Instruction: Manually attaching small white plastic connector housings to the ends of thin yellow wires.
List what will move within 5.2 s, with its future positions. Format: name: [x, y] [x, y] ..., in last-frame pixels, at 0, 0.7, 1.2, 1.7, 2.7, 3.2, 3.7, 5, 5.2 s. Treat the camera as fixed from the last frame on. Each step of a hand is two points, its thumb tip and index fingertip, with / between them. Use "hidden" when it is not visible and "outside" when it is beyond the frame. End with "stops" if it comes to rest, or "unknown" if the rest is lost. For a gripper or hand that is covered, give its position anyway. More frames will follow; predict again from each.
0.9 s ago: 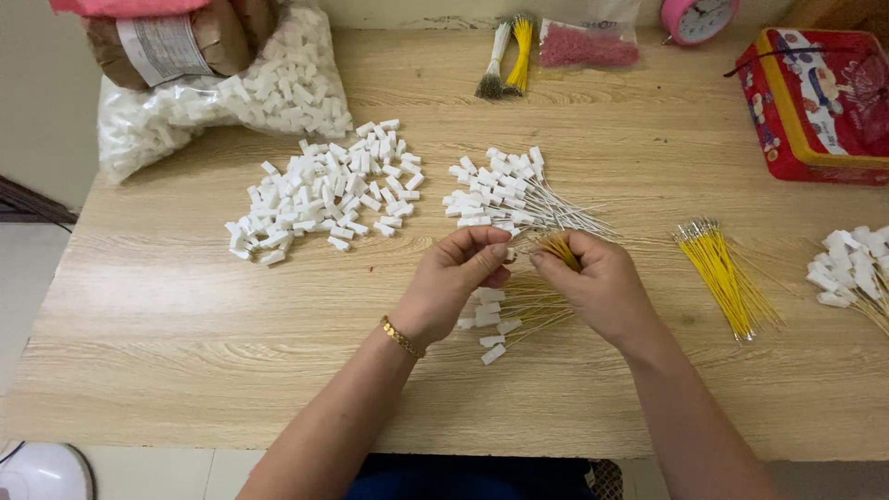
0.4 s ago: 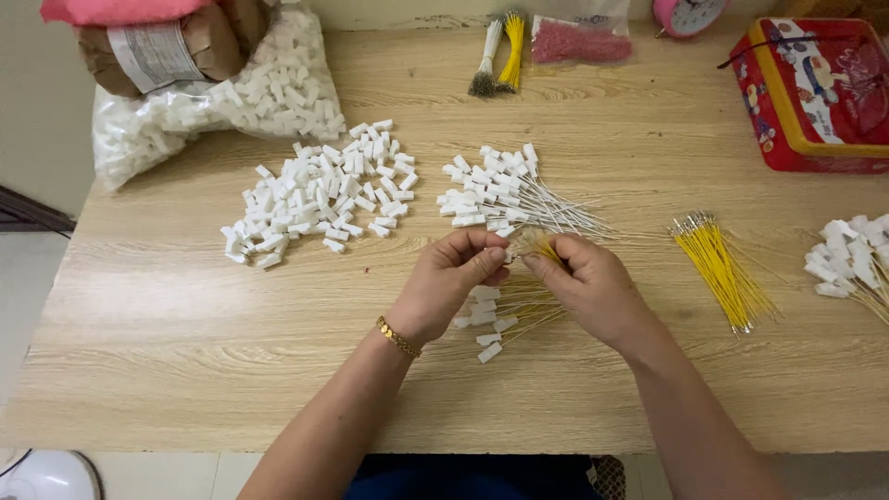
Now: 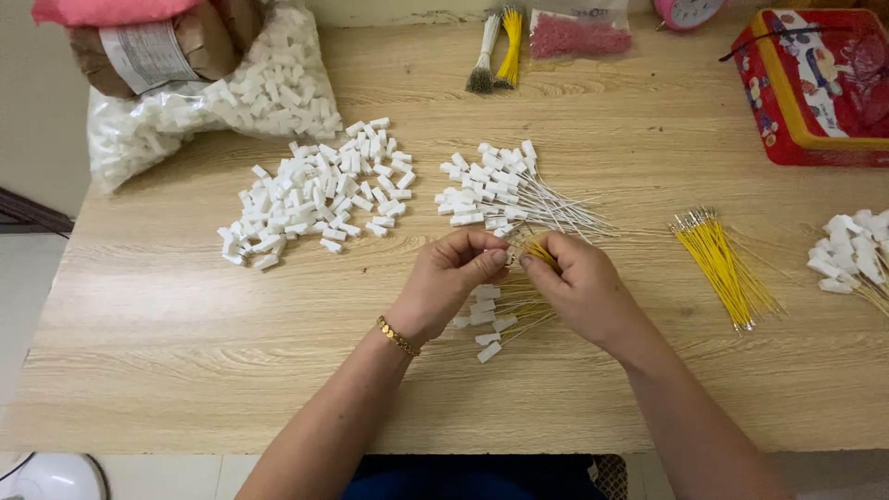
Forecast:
small bunch of yellow wires: [538, 251] [594, 239] [581, 234] [553, 234] [549, 242] [548, 247] [548, 246] [574, 235] [569, 236]
white connector housing with wire: [508, 254] [493, 268] [491, 268] [491, 268] hidden hidden hidden hidden hidden
white connector housing with wire: [503, 231] [503, 231] [497, 225] [498, 235] [490, 244] [494, 246] [501, 247] hidden hidden
left hand: [501, 251]/[501, 244] [485, 274]/[486, 263] [499, 239]/[490, 225] [500, 248]/[492, 232] [485, 245]/[488, 229] [486, 244]/[490, 231] [490, 245]/[495, 232] [502, 228]/[504, 216] [499, 226]/[501, 213]
right hand: [527, 266]/[527, 271] [582, 221]/[566, 216] [555, 243]/[557, 234] [541, 241]/[537, 254] [526, 253]/[530, 246] [521, 254]/[528, 249] [530, 254]/[529, 251] [561, 242]/[558, 242] [548, 245]/[544, 241]

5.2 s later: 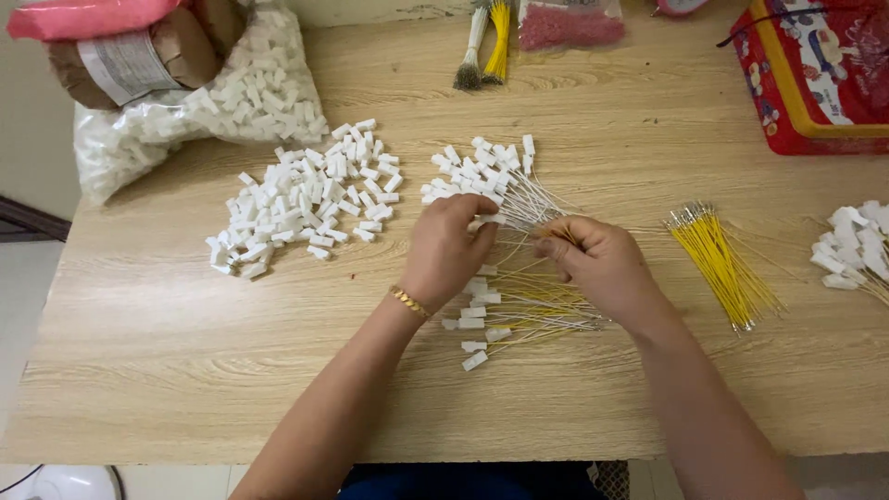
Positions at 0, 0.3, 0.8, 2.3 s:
small bunch of yellow wires: [561, 233] [551, 237] [546, 242] [537, 251]
white connector housing with wire: [490, 218] [496, 238] [500, 246] [500, 252]
left hand: [493, 226]/[494, 212] [493, 242]/[499, 232] [494, 248]/[496, 241] [488, 244]/[491, 241]
right hand: [540, 243]/[537, 240] [533, 242]/[528, 235] [526, 255]/[523, 241] [524, 260]/[523, 257]

